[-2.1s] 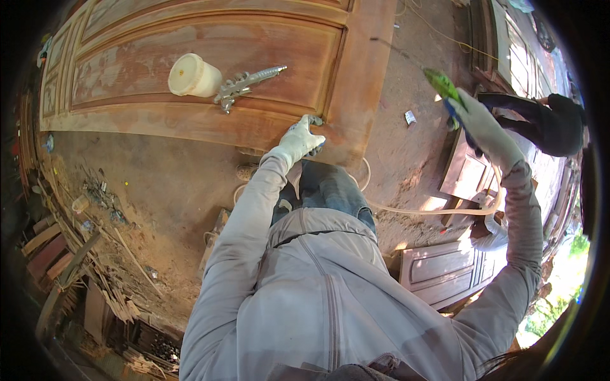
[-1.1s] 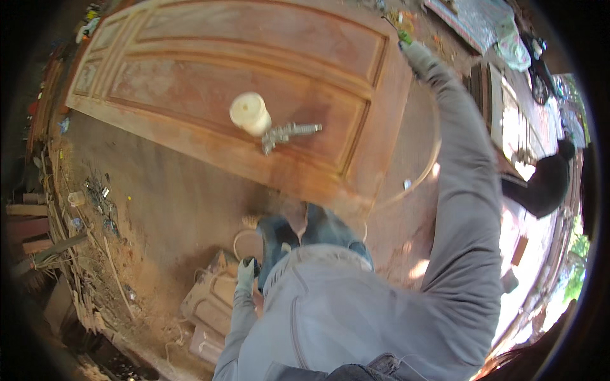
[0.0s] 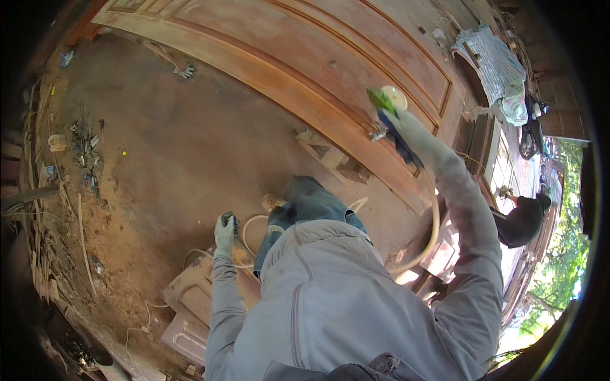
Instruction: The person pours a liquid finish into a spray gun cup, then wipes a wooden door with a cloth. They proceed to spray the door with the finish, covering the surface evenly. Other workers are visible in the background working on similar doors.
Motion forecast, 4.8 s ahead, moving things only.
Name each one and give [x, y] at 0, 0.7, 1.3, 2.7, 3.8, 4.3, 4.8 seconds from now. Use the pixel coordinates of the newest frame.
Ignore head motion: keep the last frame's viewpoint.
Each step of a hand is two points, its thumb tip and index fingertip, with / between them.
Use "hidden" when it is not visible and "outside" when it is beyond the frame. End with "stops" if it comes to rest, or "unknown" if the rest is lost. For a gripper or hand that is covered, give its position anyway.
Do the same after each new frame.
green air blow gun: [381, 101] [243, 23] [317, 11] outside outside outside outside
long cream air hose: [431, 240] [325, 99] [277, 86] [336, 51] outside outside outside
left hand: [231, 217]/[230, 215] [190, 126]/[186, 126] [179, 43]/[173, 34] unknown
right hand: [381, 111]/[382, 122] [245, 26]/[254, 37] [314, 10]/[312, 25] outside outside outside outside

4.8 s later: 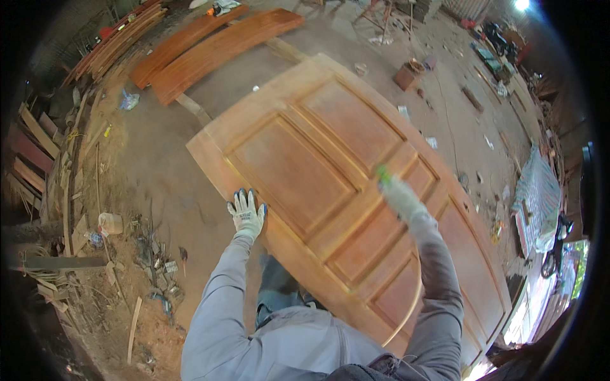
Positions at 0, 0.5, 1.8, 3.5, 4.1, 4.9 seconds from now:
green air blow gun: [383, 174] [312, 103] [333, 91] [380, 268] [345, 358] [345, 345]
long cream air hose: [412, 305] [340, 245] [335, 279] [365, 360] [388, 370] outside
left hand: [263, 207]/[249, 191] [217, 152]/[204, 145] [259, 162]/[255, 142] [309, 236]/[322, 222] [289, 271]/[308, 263] [348, 226]/[346, 230]
right hand: [364, 188]/[365, 187] [305, 106]/[314, 116] [340, 87]/[345, 107] [410, 272]/[396, 294] [344, 365]/[333, 371] [361, 358]/[357, 352]

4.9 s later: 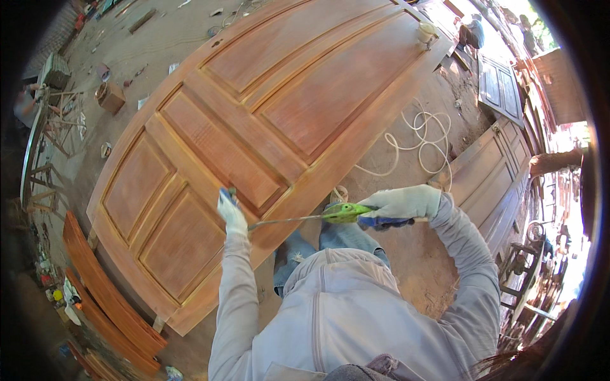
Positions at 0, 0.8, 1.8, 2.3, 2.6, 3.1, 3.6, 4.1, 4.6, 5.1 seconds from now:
metal spray gun with cream cup: [427, 34] [427, 34] [427, 34] [427, 34] [427, 34] [427, 34] [427, 34] [427, 34] [413, 34] [428, 35]
green air blow gun: [343, 212] [431, 129] [393, 5] [476, 71] [471, 72] [465, 77] [464, 80] [476, 79] [475, 65] hidden
long cream air hose: [427, 143] [461, 111] [439, 85] [466, 75] [470, 78] [472, 70] [473, 76] [471, 91] [462, 78] [470, 71]
left hand: [224, 191]/[228, 193] [352, 147]/[343, 124] [374, 92]/[367, 77] [395, 95]/[389, 85] [464, 70]/[465, 57] [463, 89]/[456, 82] [462, 90]/[456, 86] [472, 78]/[468, 70] [418, 34]/[408, 34] [434, 48]/[428, 43]
right hand: [361, 195]/[358, 192] [438, 128]/[440, 134] [389, 0]/[393, 12] [476, 66]/[481, 78] [474, 77]/[471, 81] [483, 90]/[476, 86] [477, 96]/[475, 95] [474, 107]/[472, 108] [472, 99]/[471, 93] [460, 56]/[456, 49]

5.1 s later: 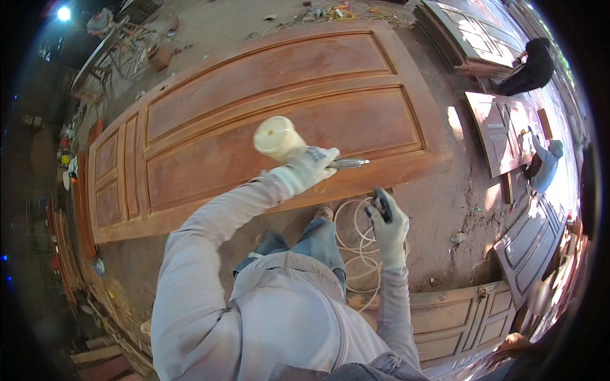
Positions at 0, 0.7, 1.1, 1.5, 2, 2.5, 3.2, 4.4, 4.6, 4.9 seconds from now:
metal spray gun with cream cup: [297, 152] [134, 305] [124, 335] [98, 303] [77, 276] [73, 226] [66, 196] [81, 134] [85, 126] [81, 136]
long cream air hose: [360, 243] [207, 323] [156, 321] [110, 273] [87, 264] [90, 255] [67, 230] [100, 194] [109, 201] [103, 206]
left hand: [333, 171]/[333, 159] [162, 311]/[154, 304] [146, 333]/[140, 330] [114, 302]/[111, 298] [87, 274]/[85, 271] [70, 243]/[62, 240] [81, 192]/[84, 195] [99, 204]/[98, 199] [99, 204]/[98, 199] [91, 191]/[90, 186]
right hand: [370, 209]/[377, 191] [181, 299]/[164, 285] [154, 318]/[143, 310] [116, 287]/[110, 282] [93, 273]/[87, 265] [86, 234]/[86, 228] [79, 203]/[80, 195] [95, 131]/[98, 129] [104, 122]/[108, 118] [102, 136]/[104, 128]

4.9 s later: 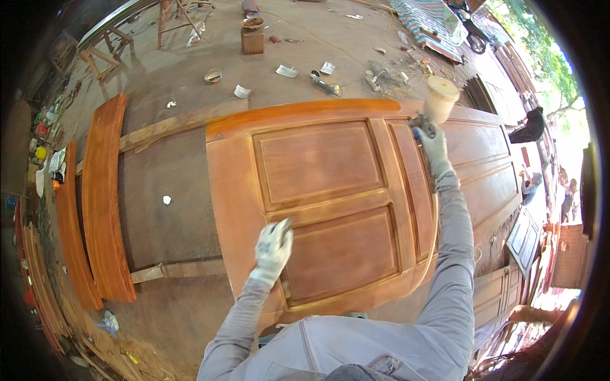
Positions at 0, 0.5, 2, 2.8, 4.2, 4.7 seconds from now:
metal spray gun with cream cup: [433, 113] [363, 175] [324, 250] [314, 154] [409, 120] [288, 141]
long cream air hose: [432, 252] [471, 283] [478, 298] [352, 281] [420, 264] [461, 293]
left hand: [290, 232]/[287, 220] [356, 200]/[361, 186] [301, 249]/[312, 253] [263, 248]/[251, 243] [278, 253]/[271, 242] [285, 203]/[278, 189]
right hand: [416, 131]/[418, 121] [348, 208]/[346, 192] [334, 282]/[345, 284] [295, 179]/[294, 166] [393, 136]/[396, 128] [283, 167]/[279, 162]

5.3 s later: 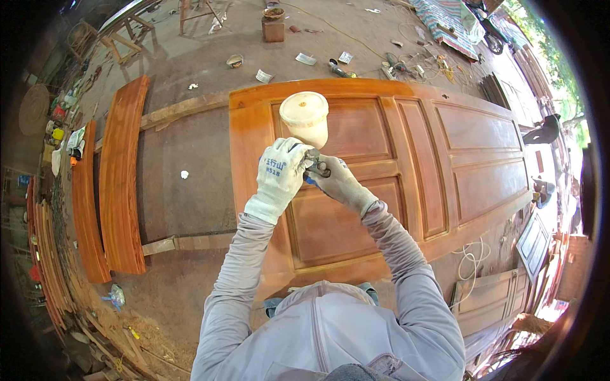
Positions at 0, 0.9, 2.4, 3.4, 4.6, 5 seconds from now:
metal spray gun with cream cup: [311, 142] [328, 173] [328, 205] [333, 98] [321, 141] [331, 145]
long cream air hose: [469, 262] [468, 272] [470, 273] [377, 225] [375, 273] [383, 274]
left hand: [306, 162]/[308, 151] [306, 188]/[302, 174] [306, 213]/[318, 214] [265, 251]/[257, 248] [304, 180]/[306, 166] [325, 166]/[328, 156]
right hand: [305, 174]/[305, 169] [319, 206]/[321, 187] [317, 239]/[318, 216] [323, 112]/[324, 112] [310, 165]/[307, 156] [322, 175]/[319, 164]

